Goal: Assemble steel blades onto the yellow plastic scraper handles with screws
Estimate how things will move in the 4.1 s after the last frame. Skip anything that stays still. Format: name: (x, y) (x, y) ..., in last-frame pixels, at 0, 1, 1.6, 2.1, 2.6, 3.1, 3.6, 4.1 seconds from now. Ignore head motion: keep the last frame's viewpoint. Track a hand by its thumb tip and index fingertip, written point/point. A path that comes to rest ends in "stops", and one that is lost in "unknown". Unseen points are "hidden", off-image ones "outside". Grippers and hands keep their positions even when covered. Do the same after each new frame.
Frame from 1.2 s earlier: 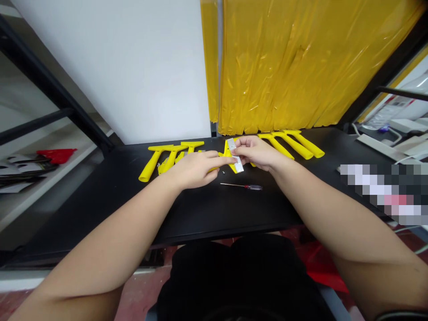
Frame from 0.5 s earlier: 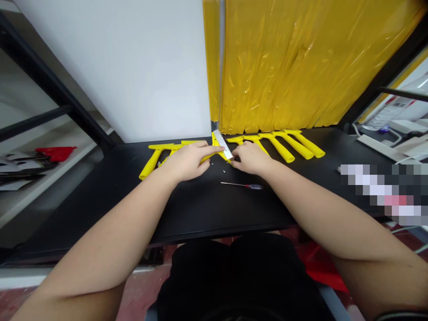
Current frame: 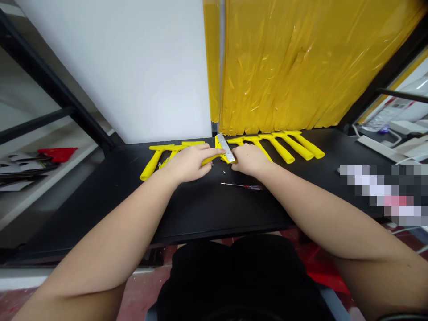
steel scraper blade: (226, 149) (228, 153) (233, 156) (235, 158) (234, 159) (234, 158) (232, 157) hidden
right hand: (234, 165)/(234, 160) (230, 152)/(236, 147) (227, 156)/(233, 153) (228, 154)/(233, 151) (230, 154)/(232, 151) (231, 154)/(232, 150) (233, 157)/(232, 151) (232, 157)/(234, 146)

